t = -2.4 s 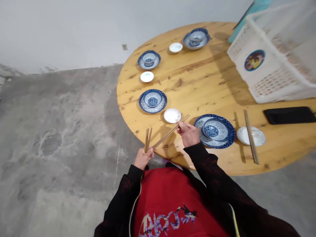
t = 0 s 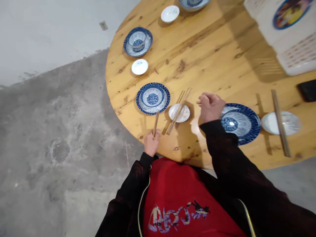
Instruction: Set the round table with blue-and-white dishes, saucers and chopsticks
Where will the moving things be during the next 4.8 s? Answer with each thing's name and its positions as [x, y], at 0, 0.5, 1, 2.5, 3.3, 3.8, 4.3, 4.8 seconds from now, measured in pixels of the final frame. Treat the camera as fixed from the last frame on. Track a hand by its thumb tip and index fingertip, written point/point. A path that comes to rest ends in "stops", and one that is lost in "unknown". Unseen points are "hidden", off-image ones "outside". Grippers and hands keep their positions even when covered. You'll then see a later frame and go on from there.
pair of wooden chopsticks: [157, 124] [172, 140] [180, 144] [144, 133] [105, 137] [102, 106] [108, 88] [106, 78]
pair of wooden chopsticks: [155, 126] [169, 141] [172, 146] [98, 161] [90, 133] [84, 114] [90, 92] [94, 78]
left hand: [160, 130]/[163, 136] [182, 140]/[188, 146] [184, 142]/[192, 143] [95, 153]/[107, 148] unknown
right hand: [199, 96]/[197, 97] [178, 125]/[177, 127] [183, 128]/[185, 135] [147, 131]/[147, 132] [109, 128]/[112, 127] [109, 94]/[114, 97] [117, 78]/[122, 82] [119, 71]/[123, 75]

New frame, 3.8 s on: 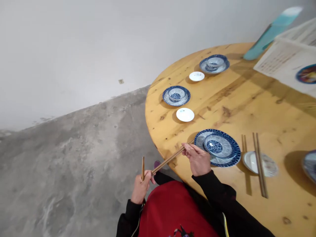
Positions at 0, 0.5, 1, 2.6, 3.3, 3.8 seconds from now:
pair of wooden chopsticks: [171, 158] [170, 137] [165, 126] [187, 111] [187, 111] [185, 111]
pair of wooden chopsticks: [143, 169] [146, 140] [146, 124] [172, 111] [171, 111] hidden
left hand: [151, 170]/[155, 178] [151, 143]/[150, 151] [144, 130]/[143, 134] [169, 117]/[169, 119] [170, 113]/[166, 119] unknown
right hand: [184, 144]/[183, 145] [184, 126]/[185, 128] [179, 118]/[181, 121] [200, 103]/[201, 103] [202, 102]/[201, 104] [185, 101]/[184, 103]

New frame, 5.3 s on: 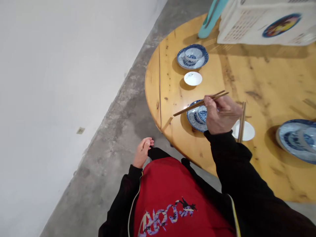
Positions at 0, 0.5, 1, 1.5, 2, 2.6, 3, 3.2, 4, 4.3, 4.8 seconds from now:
pair of wooden chopsticks: [200, 103] [191, 84] [198, 74] [178, 69] [185, 65] [186, 71] [189, 71] [189, 70] [193, 73] stops
left hand: [149, 140]/[153, 140] [155, 109]/[156, 114] [170, 86]/[170, 94] [162, 66]/[158, 81] [170, 64]/[165, 77] [173, 72]/[168, 83] [176, 72]/[172, 81] [177, 72]/[173, 81] stops
right hand: [208, 98]/[203, 100] [194, 80]/[190, 86] [205, 70]/[199, 73] [199, 56]/[196, 64] [205, 52]/[200, 60] [201, 60]/[197, 67] [202, 62]/[200, 70] [203, 60]/[200, 69] [206, 67]/[205, 71] stops

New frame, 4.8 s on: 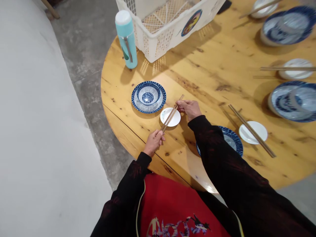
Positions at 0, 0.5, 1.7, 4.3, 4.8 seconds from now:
left hand: [164, 130]/[165, 135] [165, 134]/[164, 136] [147, 138]/[145, 136] [309, 190]/[301, 186] [254, 205]/[248, 198]

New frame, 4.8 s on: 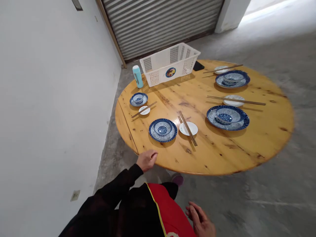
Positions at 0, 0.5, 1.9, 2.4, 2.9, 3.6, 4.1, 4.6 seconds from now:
pair of wooden chopsticks: [236, 100] [236, 100] [236, 100] [236, 100] [236, 100] [236, 100] [236, 100] [273, 82]
pair of wooden chopsticks: [188, 128] [188, 128] [204, 122] [282, 127] outside [304, 96] hidden hidden
pair of wooden chopsticks: [144, 109] [147, 108] [193, 122] [273, 122] outside [292, 102] hidden hidden
left hand: [156, 156]/[158, 156] [140, 117]/[137, 113] [203, 125]/[207, 134] [311, 134]/[307, 152] outside outside [300, 82]/[297, 96] outside
right hand: [191, 206]/[189, 207] [210, 193]/[211, 197] [209, 134]/[206, 144] [286, 157]/[260, 160] outside/[307, 172] outside [277, 97]/[273, 97] outside/[315, 97]

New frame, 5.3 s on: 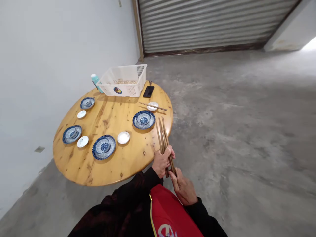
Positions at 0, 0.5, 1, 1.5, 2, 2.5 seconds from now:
pair of wooden chopsticks: [153, 106] [153, 106] [153, 106] [154, 107] [161, 99] [165, 94]
left hand: [171, 145]/[173, 154] [172, 120]/[177, 130] [159, 108]/[164, 117] [156, 106]/[161, 113] [164, 92]/[166, 100] [171, 87]/[174, 96]
right hand: [170, 172]/[170, 176] [177, 145]/[178, 150] [177, 116]/[175, 118] [162, 110]/[166, 114] [174, 104]/[177, 110] [178, 104]/[181, 110]

